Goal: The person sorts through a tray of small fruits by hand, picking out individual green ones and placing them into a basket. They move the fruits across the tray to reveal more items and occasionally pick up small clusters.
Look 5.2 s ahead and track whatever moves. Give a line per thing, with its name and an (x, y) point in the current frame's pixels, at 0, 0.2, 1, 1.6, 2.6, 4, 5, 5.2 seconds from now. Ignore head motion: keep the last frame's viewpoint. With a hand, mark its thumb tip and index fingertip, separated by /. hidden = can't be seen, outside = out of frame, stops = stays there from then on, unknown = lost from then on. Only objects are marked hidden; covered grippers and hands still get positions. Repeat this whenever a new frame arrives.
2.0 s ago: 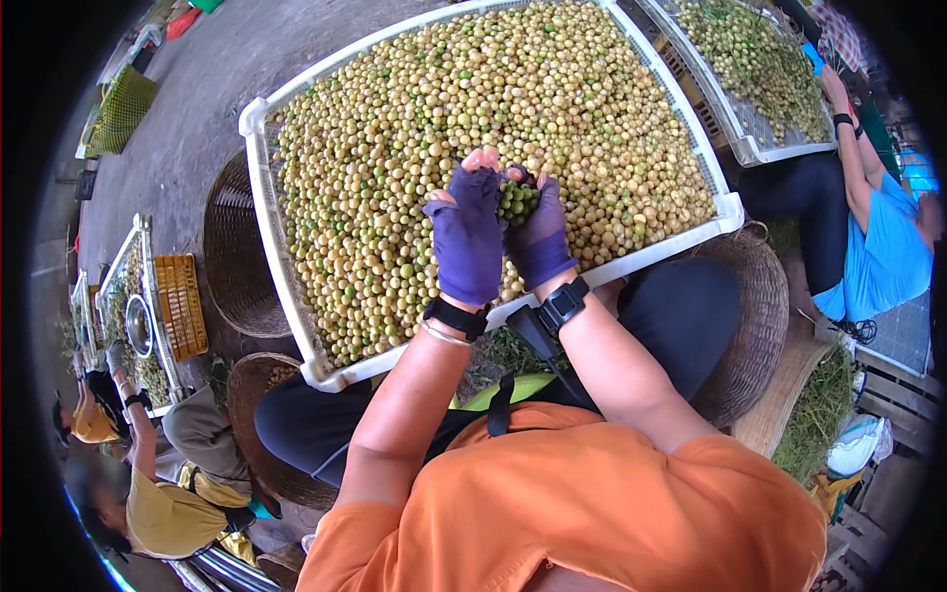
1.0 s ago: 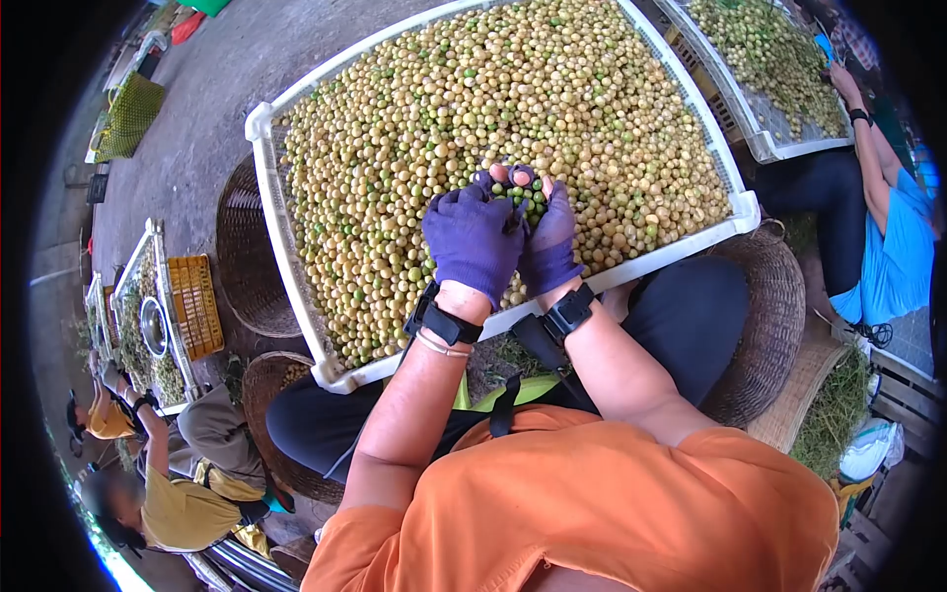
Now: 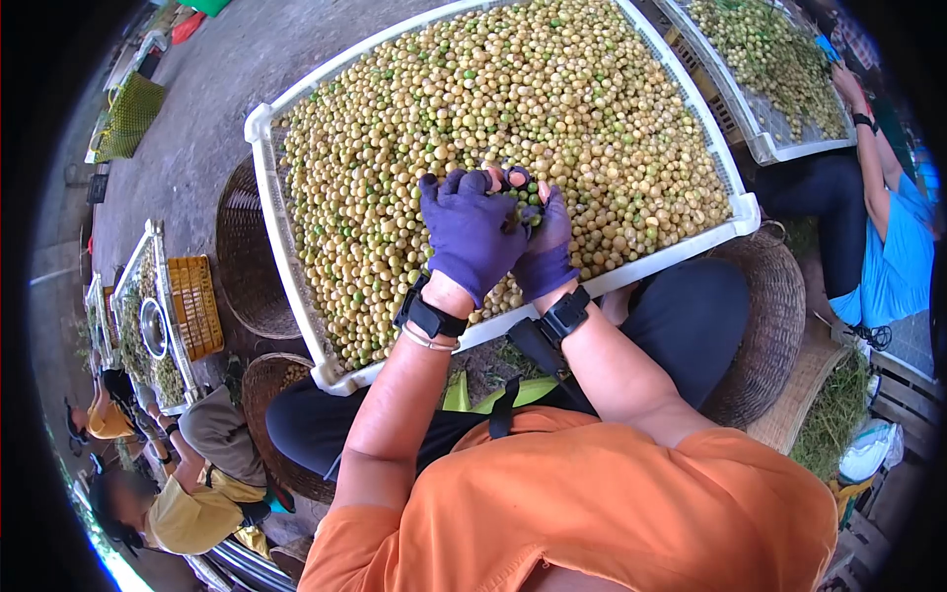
handful of green fruits: (524, 200) (527, 200) (521, 202) (533, 206) (702, 222) hidden hidden hidden
left hand: (511, 220)/(510, 209) (513, 227)/(515, 216) (441, 204)/(434, 195) (524, 231)/(520, 216) (445, 231)/(449, 228) (399, 226)/(390, 230) (429, 413)/(426, 395) (418, 363)/(417, 347)
right hand: (540, 184)/(521, 182) (539, 187)/(520, 186) (549, 182)/(533, 181) (553, 189)/(532, 193) (735, 191)/(717, 200) (529, 317)/(538, 290) (496, 205)/(507, 203) (480, 216)/(496, 210)

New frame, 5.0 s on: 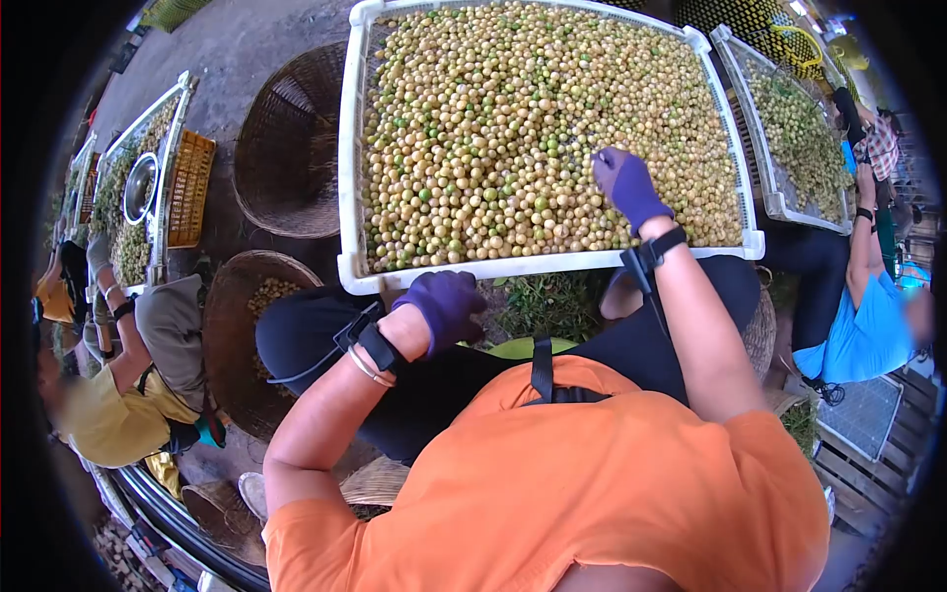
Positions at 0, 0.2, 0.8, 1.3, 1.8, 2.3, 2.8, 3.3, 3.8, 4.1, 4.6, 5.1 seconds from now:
left hand: (477, 327)/(475, 309) (494, 264)/(492, 252) (532, 233)/(540, 226) (493, 219)/(487, 220) (516, 205)/(507, 203) (478, 181)/(472, 182) (505, 213)/(499, 209) (467, 220)/(459, 223) (452, 247)/(450, 242) (456, 245)/(447, 242) (464, 190)/(472, 198) (388, 202)/(393, 201)
right hand: (590, 160)/(594, 164) (570, 165)/(578, 168) (533, 196)/(531, 201) (568, 253)/(567, 245) (585, 190)/(588, 191) (531, 193)/(523, 187) (548, 187)/(550, 182) (513, 209)/(510, 210) (506, 210)/(507, 208) (507, 202)/(508, 201) (539, 202)/(537, 199) (493, 225)/(493, 224)

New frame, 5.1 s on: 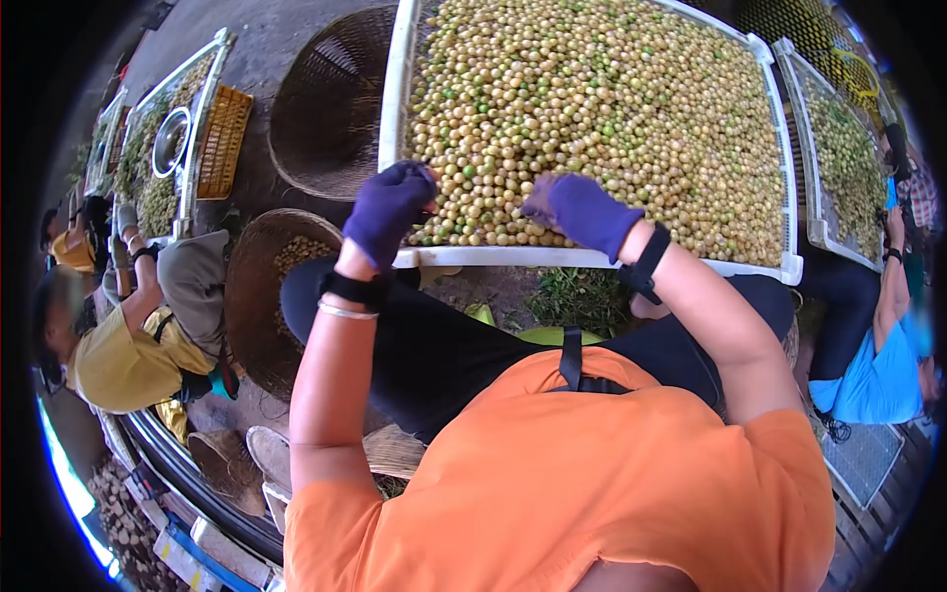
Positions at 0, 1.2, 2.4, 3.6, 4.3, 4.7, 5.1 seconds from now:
left hand: (432, 179)/(436, 177) (477, 178)/(490, 184) (564, 236)/(551, 234) (428, 165)/(443, 162) (424, 240)/(419, 234) (448, 232)/(439, 234) (441, 207)/(434, 207)
right hand: (538, 213)/(538, 211) (567, 217)/(567, 209) (628, 152)/(606, 159) (495, 180)/(496, 172) (530, 226)/(527, 222) (500, 219)/(488, 214) (470, 216)/(474, 213)

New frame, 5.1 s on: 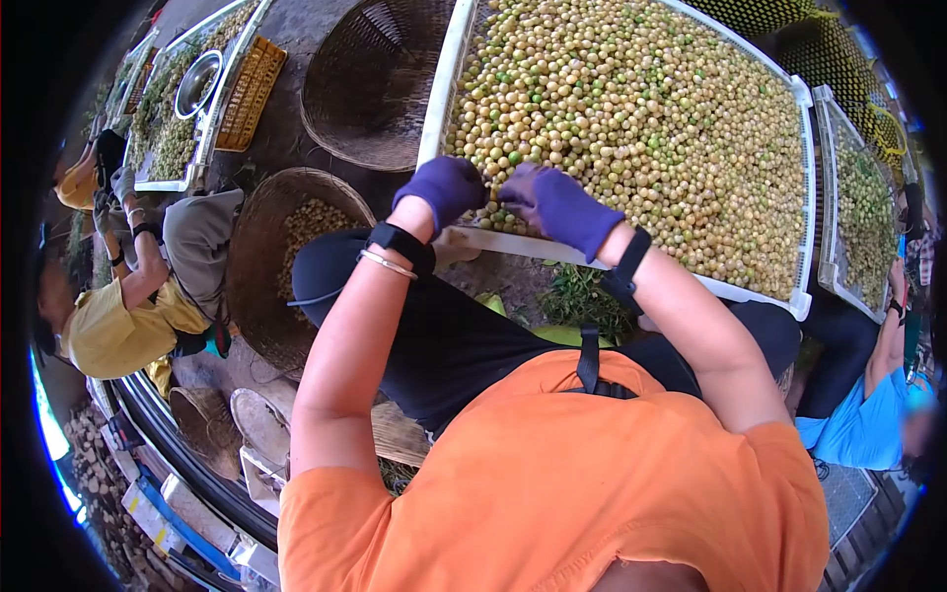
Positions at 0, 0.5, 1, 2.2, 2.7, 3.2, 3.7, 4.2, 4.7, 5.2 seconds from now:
handful of green fruits: hidden hidden (593, 191) (605, 162) hidden hidden hidden hidden hidden hidden
left hand: (484, 190)/(474, 189) (500, 222)/(493, 222) (496, 156)/(503, 168) (513, 171)/(507, 184) (505, 198)/(493, 200) (522, 204)/(512, 200) (516, 140)/(510, 143) (534, 177)/(522, 174) (516, 150)/(510, 167) (494, 152)/(475, 156)
right hand: (513, 203)/(517, 201) (540, 207)/(532, 203) (596, 163)/(577, 169) (598, 132)/(584, 136) (564, 189)/(565, 185) (568, 164)/(569, 156) (566, 158)/(568, 152) (571, 162)/(571, 159) stops

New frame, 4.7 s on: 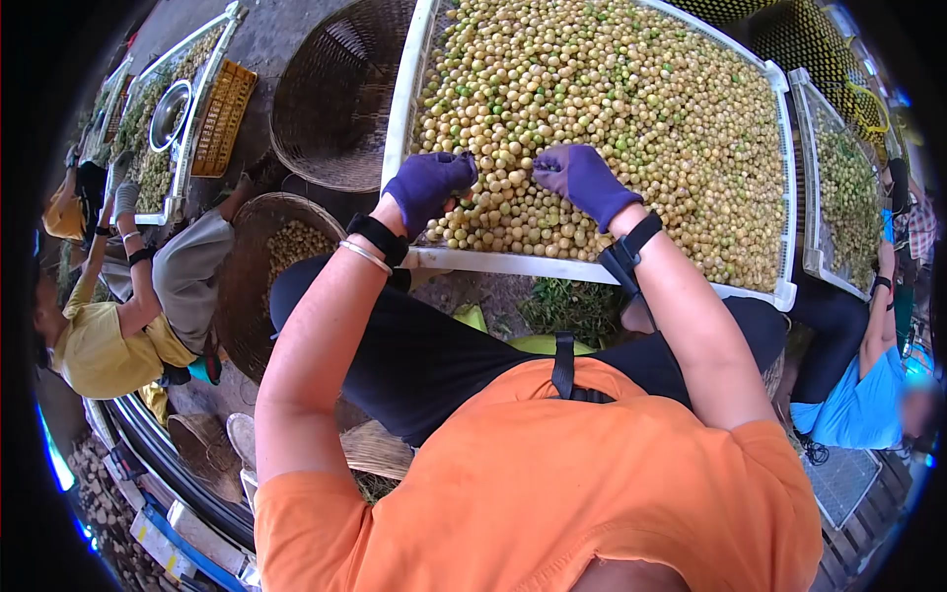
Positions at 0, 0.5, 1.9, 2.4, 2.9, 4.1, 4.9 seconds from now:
white mesh tray of small fruits: (596, 124) (596, 124) (596, 124) (596, 124) (596, 124) (596, 124) (623, 134)
handful of green fruits: hidden hidden (565, 186) (595, 195) (600, 197) (752, 419) hidden
left hand: (475, 167)/(470, 185) (455, 169)/(438, 174) (467, 190)/(456, 186) (581, 183)/(587, 176) (584, 188)/(586, 182) (462, 200)/(456, 187) (446, 233)/(429, 202)
right hand: (534, 175)/(536, 171) (534, 174)/(534, 175) (582, 156)/(554, 156) (603, 182)/(571, 188) (623, 179)/(605, 173) (753, 411)/(763, 407) (534, 271)/(531, 248)

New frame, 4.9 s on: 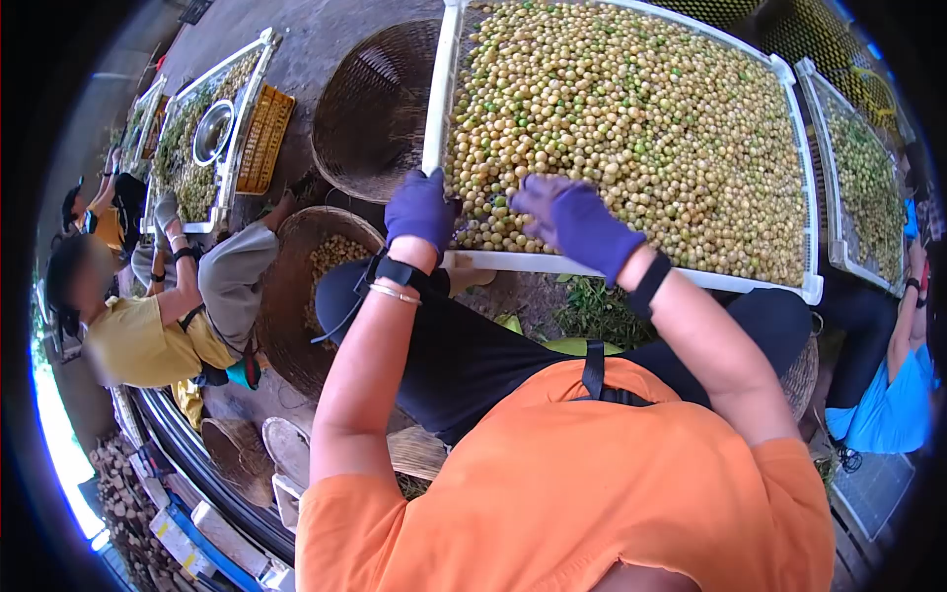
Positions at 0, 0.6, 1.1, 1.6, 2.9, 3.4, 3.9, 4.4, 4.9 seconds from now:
white mesh tray of small fruits: (624, 130) (615, 134) (600, 136) stops
left hand: (453, 205)/(439, 179) (461, 228)/(430, 176) (463, 227)/(465, 207) (483, 250)/(480, 249) (485, 178)/(495, 186) (519, 210)/(524, 212) (527, 221)/(528, 210) (527, 193)/(534, 199) (476, 180)/(482, 186)
right hand: (529, 226)/(525, 205) (571, 262)/(560, 257) (566, 226)/(566, 214) (555, 215)/(561, 209) (553, 183)/(550, 189) (536, 201)/(527, 205) (531, 200)/(530, 212) (529, 200)/(525, 197) (552, 167)/(542, 174)

